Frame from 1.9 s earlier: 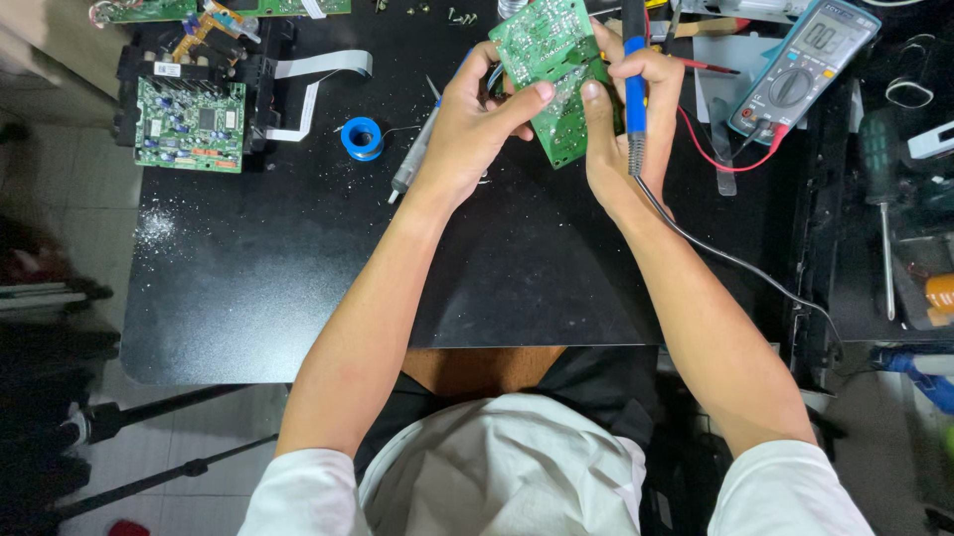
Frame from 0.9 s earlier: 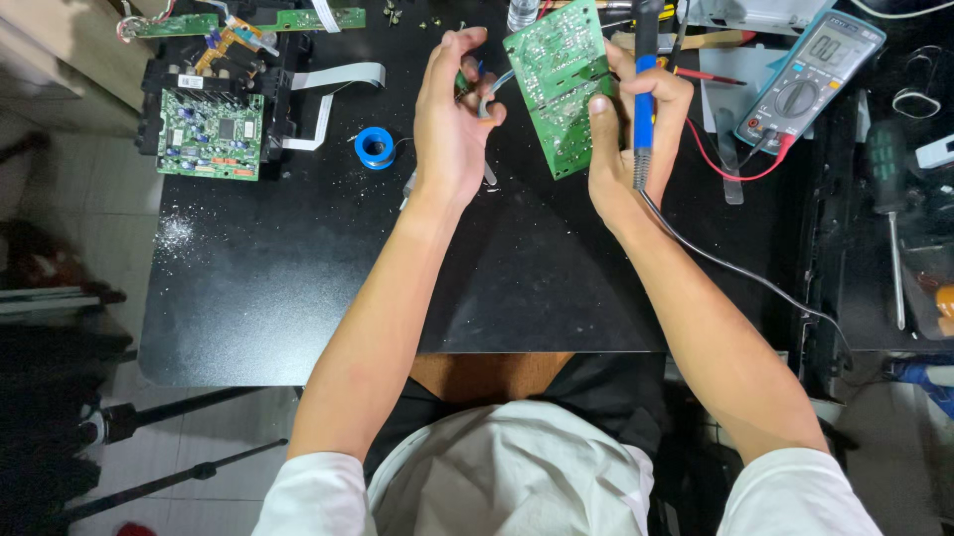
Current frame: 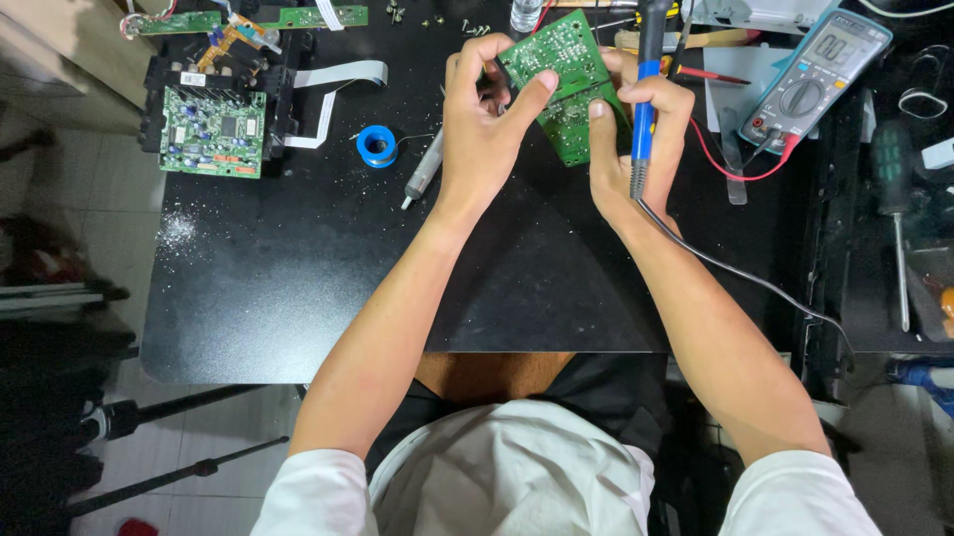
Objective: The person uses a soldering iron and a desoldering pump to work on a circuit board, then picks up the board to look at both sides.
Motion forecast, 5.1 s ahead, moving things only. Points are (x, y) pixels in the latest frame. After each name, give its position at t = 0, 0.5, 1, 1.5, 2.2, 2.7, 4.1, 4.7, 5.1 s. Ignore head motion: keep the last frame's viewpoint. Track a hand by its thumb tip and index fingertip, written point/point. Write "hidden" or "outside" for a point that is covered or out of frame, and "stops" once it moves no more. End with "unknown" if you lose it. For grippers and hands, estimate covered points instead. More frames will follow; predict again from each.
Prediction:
green circuit board: (563, 88) (555, 101) (541, 146) (544, 151) (540, 180) (531, 186) stops
blue-handled soldering iron: (647, 89) (636, 80) (601, 90) (592, 94) (675, 44) (741, 35) (677, 79) (664, 84) (660, 85)
blue solder wire spool: (377, 146) (377, 146) (377, 146) (377, 146) (377, 146) (377, 146) (362, 110) (475, 111) (495, 130)
blue and grey desoldering pump: (435, 152) (435, 152) (445, 85) (431, 85) (444, 107) stops
small green and yellow transformer: hidden (446, 51) (471, 97) hidden hidden hidden (483, 109) hidden hidden
left hand: (550, 81)/(517, 53) (455, 49)/outside (478, 107)/(484, 83) (498, 104)/(498, 86) (516, 134)/(527, 118) (520, 116)/(522, 94) (384, 137)/(379, 103) (502, 119)/(494, 108) (520, 141)/(509, 127)
right hand: (597, 105)/(632, 91) (591, 106)/(625, 85) (570, 135)/(588, 99) (567, 141)/(577, 106) (671, 53)/(665, 23) (806, 40)/(753, 21) (695, 56)/(712, 40) (686, 63)/(713, 32) (684, 64)/(717, 27)

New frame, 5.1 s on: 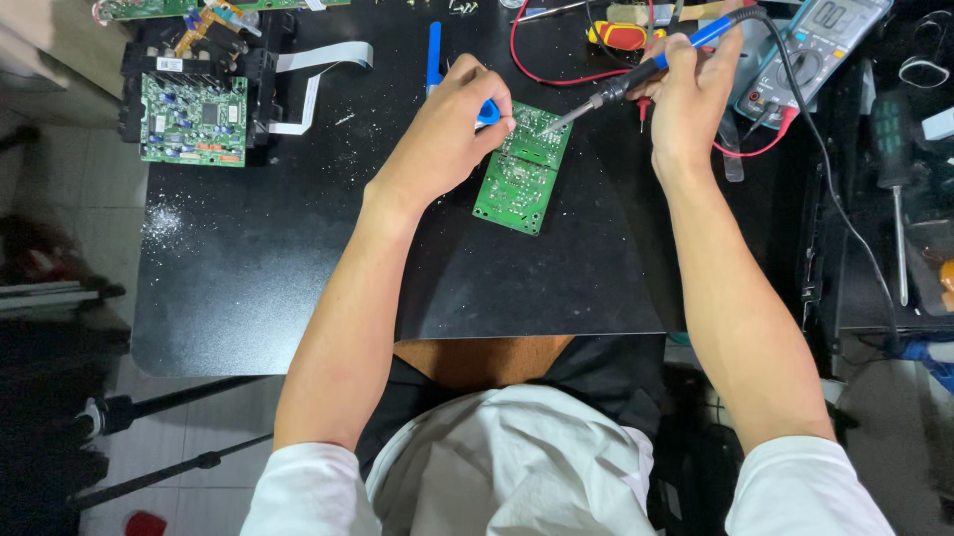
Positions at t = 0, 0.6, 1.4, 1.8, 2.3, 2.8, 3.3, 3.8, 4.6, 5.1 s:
blue solder wire spool: (486, 113) (494, 119) (496, 120) (495, 121) (496, 121) (493, 119) (496, 121) (497, 123) (375, 54) (447, 79)
left hand: (513, 125)/(501, 110) (517, 133)/(507, 118) (515, 133)/(507, 119) (515, 133)/(506, 121) (516, 132)/(506, 120) (513, 131)/(504, 117) (516, 131)/(508, 119) (517, 133)/(509, 121) (405, 54)/(392, 45) (457, 89)/(457, 70)

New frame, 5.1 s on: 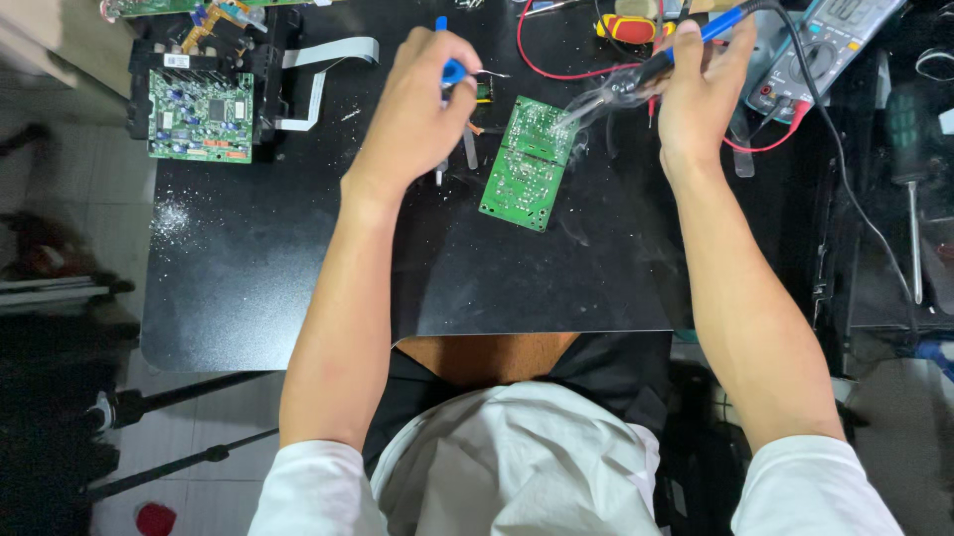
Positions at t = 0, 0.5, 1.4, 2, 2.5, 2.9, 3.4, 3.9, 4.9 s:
blue-handled soldering iron: (666, 60) (665, 61) (663, 59) (664, 61) (666, 61) (651, 61) stops
blue solder wire spool: (453, 71) (494, 100) (492, 99) (496, 105) (484, 99) (473, 100) (477, 103) stops
left hand: (463, 82)/(463, 62) (504, 115)/(509, 96) (511, 111)/(505, 93) (512, 118)/(509, 99) (504, 108)/(498, 92) (489, 113)/(486, 101) (493, 116)/(488, 103) stops
right hand: (690, 28)/(725, 3) (688, 29)/(726, 6) (697, 30)/(736, 4) (695, 32)/(736, 4) (699, 31)/(733, 6) (681, 31)/(716, 8) (674, 36)/(717, 7) (672, 35)/(711, 9) (671, 38)/(701, 18)

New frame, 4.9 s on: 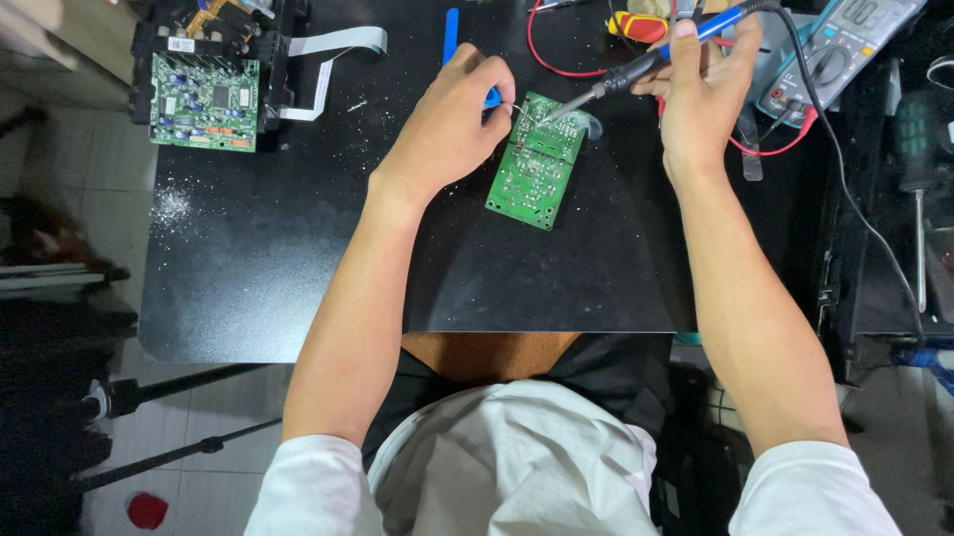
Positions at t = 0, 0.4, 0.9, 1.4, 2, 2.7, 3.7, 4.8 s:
blue-handled soldering iron: (660, 57) (660, 55) (660, 56) (661, 54) (662, 53) (687, 22) (715, 3) outside
blue solder wire spool: (492, 98) (492, 97) (494, 98) (484, 84) (437, 49) (401, 85) (378, 93) (378, 93)
left hand: (506, 109)/(503, 96) (504, 110)/(503, 96) (507, 109)/(504, 96) (499, 98)/(494, 84) (449, 63)/(449, 40) (405, 103)/(414, 68) (544, 171)/(532, 78) (531, 108)/(536, 87)
right hand: (686, 32)/(717, 12) (685, 30)/(720, 6) (687, 31)/(727, 6) (688, 27)/(727, 6) (690, 25)/outside (747, 6)/(712, 30) (778, 3)/(731, 2) (768, 8)/outside

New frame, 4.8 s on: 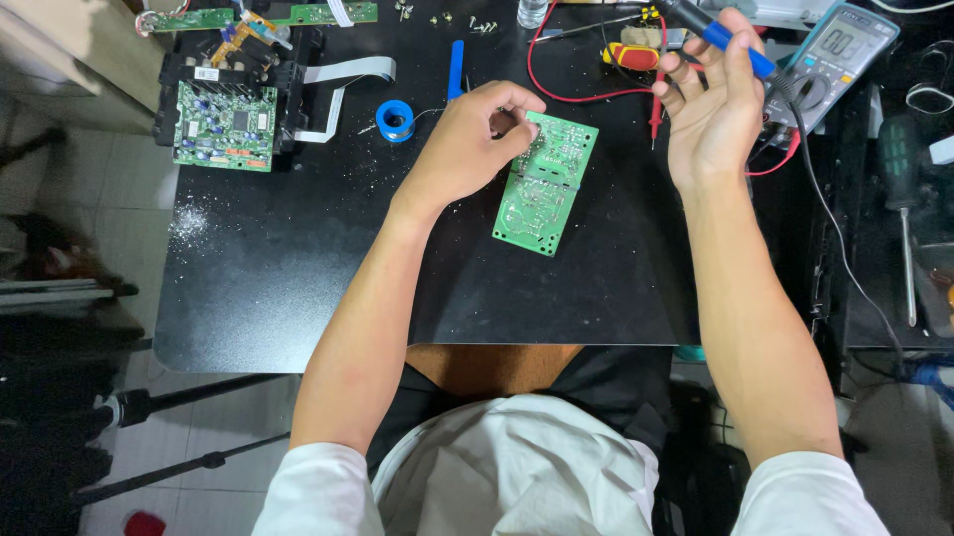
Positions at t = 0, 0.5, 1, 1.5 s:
green circuit board: (546, 182) (541, 178) (542, 166) (540, 162)
left hand: (536, 132)/(540, 113) (532, 125)/(533, 108) (522, 112)/(524, 95) (518, 109)/(523, 91)

